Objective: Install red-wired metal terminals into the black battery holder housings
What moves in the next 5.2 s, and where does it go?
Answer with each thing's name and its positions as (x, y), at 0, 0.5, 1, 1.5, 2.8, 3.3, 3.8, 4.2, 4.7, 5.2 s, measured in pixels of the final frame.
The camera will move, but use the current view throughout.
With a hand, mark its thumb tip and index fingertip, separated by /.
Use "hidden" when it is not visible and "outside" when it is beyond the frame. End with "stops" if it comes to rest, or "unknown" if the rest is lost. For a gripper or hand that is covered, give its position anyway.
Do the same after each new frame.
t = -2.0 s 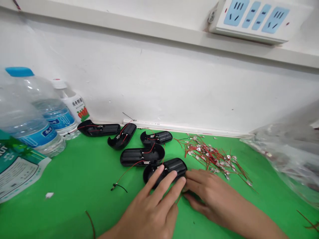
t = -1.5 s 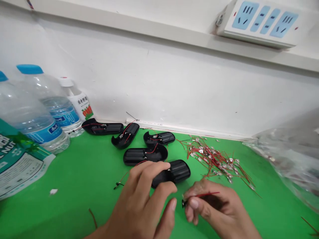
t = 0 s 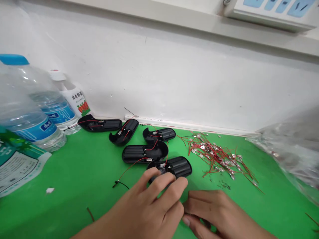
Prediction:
black battery holder housing: (172, 169) (173, 170) (171, 170) (174, 187) (178, 193) (178, 197) (177, 197) (175, 195) (174, 189) (170, 176)
red-wired metal terminal: (182, 201) (179, 195) (184, 187) (188, 188) (185, 191) hidden hidden hidden hidden (178, 172)
left hand: (175, 204)/(177, 206) (170, 191)/(165, 172) (158, 181)/(160, 183) (154, 196)/(179, 185) (161, 200)/(183, 180) (165, 201)/(186, 185) (169, 202)/(184, 183) (165, 204)/(177, 178) (163, 200)/(172, 174) (162, 186)/(162, 164)
right hand: (185, 213)/(181, 227) (187, 203)/(183, 213) (189, 188)/(186, 198) (193, 187)/(188, 198) (198, 201)/(187, 208) (195, 195)/(191, 207) (189, 197)/(188, 202) (190, 196)/(187, 201) (188, 197)/(187, 198) (197, 178)/(184, 168)

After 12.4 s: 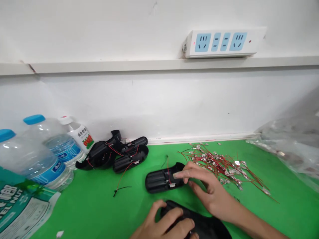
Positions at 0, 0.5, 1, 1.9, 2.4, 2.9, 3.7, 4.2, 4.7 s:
black battery holder housing: (165, 179) (170, 186) (171, 198) (178, 200) (189, 222) (187, 227) (180, 221) (186, 223) (181, 223)
black battery holder housing: hidden hidden (125, 195) (112, 207) stops
red-wired metal terminal: hidden hidden hidden hidden hidden (185, 227) (180, 191) (175, 192) (177, 196)
right hand: (191, 181)/(175, 180) (190, 183)/(171, 175) (194, 189)/(169, 178) (215, 171)/(199, 166) (210, 168)/(195, 156) outside/(170, 182) (185, 192)/(185, 203) (179, 192)/(182, 202) (181, 194)/(184, 205)

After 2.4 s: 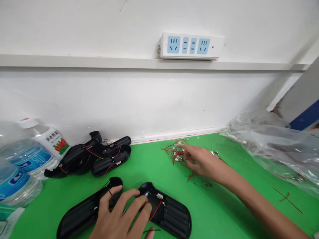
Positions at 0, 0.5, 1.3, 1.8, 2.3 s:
black battery holder housing: (165, 210) (160, 214) (159, 212) (164, 212) (161, 213)
red-wired metal terminal: hidden (159, 215) (159, 184) (155, 186) (156, 189)
left hand: (150, 215)/(153, 209) (149, 217)/(154, 211) (148, 210)/(154, 202) (146, 210)/(150, 204) (136, 204)/(147, 203)
right hand: (189, 160)/(175, 151) (168, 224)/(148, 176) (163, 184)/(163, 194) (158, 185)/(161, 194) (159, 187)/(162, 196)

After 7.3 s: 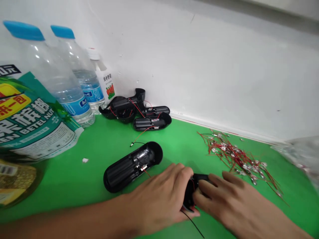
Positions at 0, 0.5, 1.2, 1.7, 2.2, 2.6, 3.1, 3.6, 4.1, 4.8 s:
black battery holder housing: (195, 191) (191, 178) (192, 180) (191, 163) (185, 133) stops
black battery holder housing: (133, 167) (133, 167) (133, 167) (133, 167) (155, 174) (165, 177) (169, 183) (175, 183) (180, 175) (174, 189)
red-wired metal terminal: hidden (200, 177) (190, 179) hidden hidden hidden hidden hidden hidden hidden
red-wired metal terminal: hidden hidden hidden hidden hidden hidden hidden (246, 147) (206, 184) (200, 183)
left hand: (194, 217)/(192, 178) (186, 198)/(186, 167) (186, 197)/(186, 166) (173, 196)/(191, 150) unknown
right hand: (207, 194)/(202, 205) (221, 200)/(211, 179) (209, 206)/(194, 179) (199, 180)/(191, 162) (239, 145)/(225, 137) (225, 149)/(215, 140) (239, 144)/(229, 136) (249, 141)/(242, 131) (227, 169)/(219, 156) (211, 185)/(205, 202)

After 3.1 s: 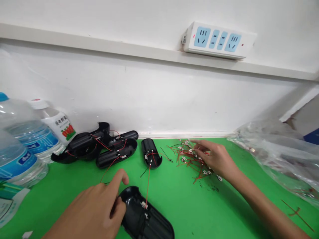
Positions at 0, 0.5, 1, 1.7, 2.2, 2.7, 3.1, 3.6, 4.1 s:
black battery holder housing: (145, 216) (141, 216) (139, 207) (142, 223) (146, 221) (155, 210) (160, 199) (157, 202) (158, 205)
red-wired metal terminal: hidden (197, 152) (160, 207) (162, 205) (173, 192) (168, 216) (169, 201) (168, 198) (167, 200)
left hand: (116, 195)/(125, 187) (124, 188)/(131, 183) (156, 219)/(158, 212) (132, 207)/(151, 190) (122, 229)/(135, 199) (130, 231)/(143, 209) (151, 227)/(152, 193) (143, 226)/(152, 186) (150, 222)/(154, 186)
right hand: (197, 149)/(189, 143) (196, 147)/(193, 138) (173, 185)/(169, 172) (170, 204)/(169, 226) (179, 193)/(183, 216) (174, 213)/(168, 229) (173, 200)/(167, 213) (174, 199)/(163, 193) (175, 200)/(169, 215)

